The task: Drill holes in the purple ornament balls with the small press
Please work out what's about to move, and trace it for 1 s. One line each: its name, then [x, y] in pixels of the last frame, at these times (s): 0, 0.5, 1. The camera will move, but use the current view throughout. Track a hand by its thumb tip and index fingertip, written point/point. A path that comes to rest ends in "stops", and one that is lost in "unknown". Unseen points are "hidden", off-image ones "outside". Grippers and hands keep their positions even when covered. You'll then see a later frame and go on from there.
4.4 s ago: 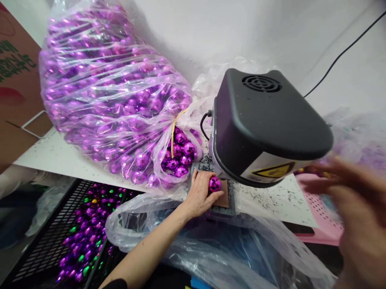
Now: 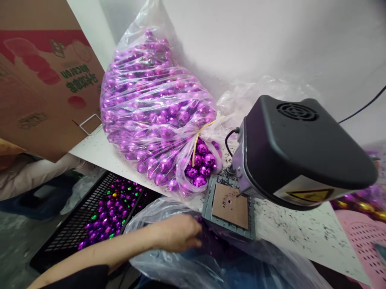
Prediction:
left hand: [197, 245]/[198, 238] [215, 164]/[213, 153] [219, 187]/[219, 185]

